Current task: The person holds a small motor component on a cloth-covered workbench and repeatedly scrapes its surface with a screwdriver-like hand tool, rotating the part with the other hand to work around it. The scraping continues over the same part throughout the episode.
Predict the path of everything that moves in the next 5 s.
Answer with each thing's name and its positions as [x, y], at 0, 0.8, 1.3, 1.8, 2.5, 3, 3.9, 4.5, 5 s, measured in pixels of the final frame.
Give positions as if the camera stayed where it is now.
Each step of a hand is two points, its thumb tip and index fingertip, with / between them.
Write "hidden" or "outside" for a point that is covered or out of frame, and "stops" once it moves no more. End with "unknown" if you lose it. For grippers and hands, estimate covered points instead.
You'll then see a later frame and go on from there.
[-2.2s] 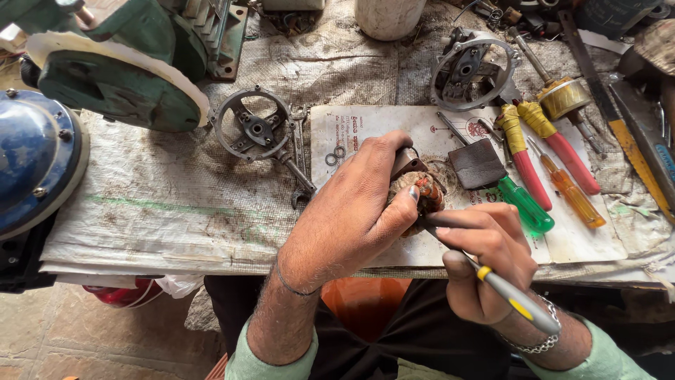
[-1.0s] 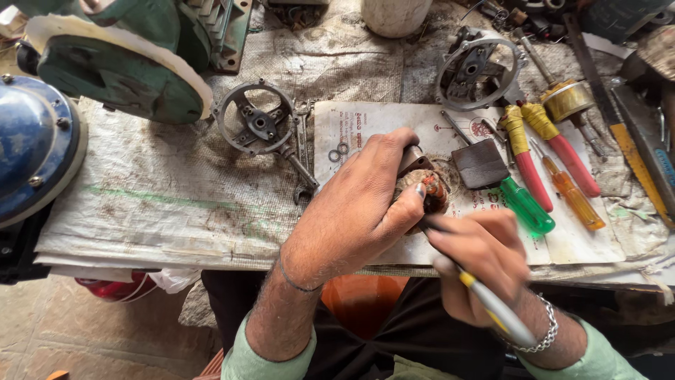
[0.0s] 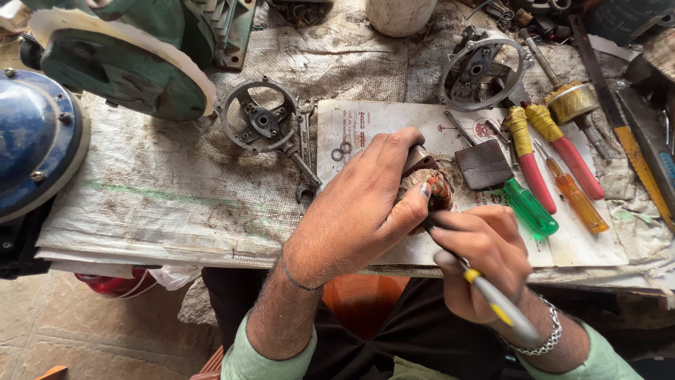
scraping tool with grey and yellow handle: [472, 275] [490, 278] [454, 279] [450, 276] [452, 272] [455, 278] [463, 283] [451, 282] [450, 274]
left hand: [419, 192]/[414, 135] [420, 196]/[418, 139] [416, 198]/[417, 142] [417, 194]/[416, 138] [427, 182]/[414, 140] [423, 177]/[423, 144] [429, 179]/[425, 146] stops
right hand: [437, 241]/[442, 227] [452, 242]/[456, 230] [421, 249]/[422, 235] [430, 256]/[420, 238] [428, 253]/[421, 235] [429, 251]/[423, 235] [439, 249]/[431, 237] [430, 254]/[425, 241] [430, 255]/[420, 235]

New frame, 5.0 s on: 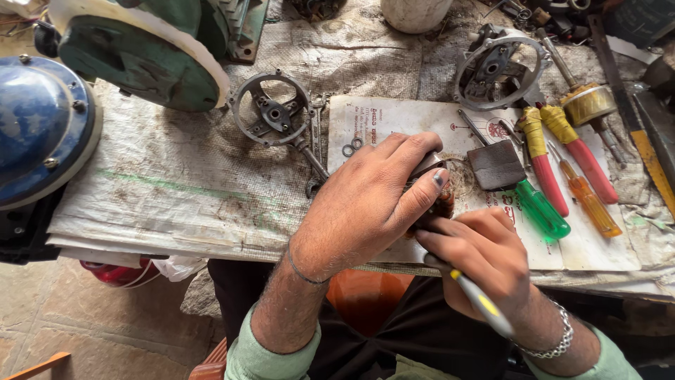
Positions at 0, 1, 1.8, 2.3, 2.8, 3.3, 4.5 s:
scraping tool with grey and yellow handle: [457, 274] [484, 293] [465, 278] [469, 284] [465, 291] [463, 288] [440, 267]
right hand: [436, 254]/[427, 235] [445, 267]/[445, 246] [440, 264]/[439, 238] [440, 263]/[437, 239] [430, 266]/[429, 242] [429, 267]/[429, 242] [420, 259]/[417, 234]

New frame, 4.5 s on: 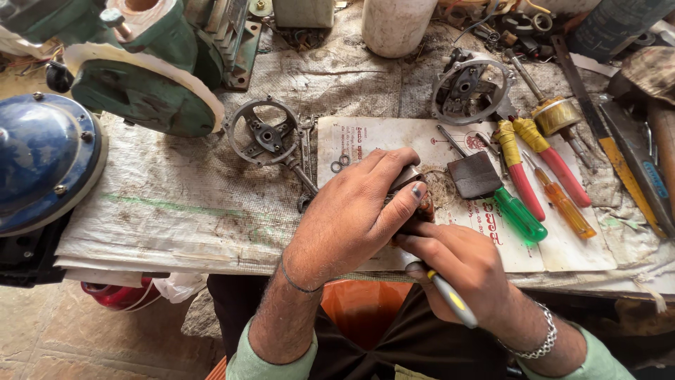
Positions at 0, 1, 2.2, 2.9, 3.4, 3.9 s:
scraping tool with grey and yellow handle: [431, 274] [449, 291] [441, 285] [436, 283] [428, 272] [433, 277]

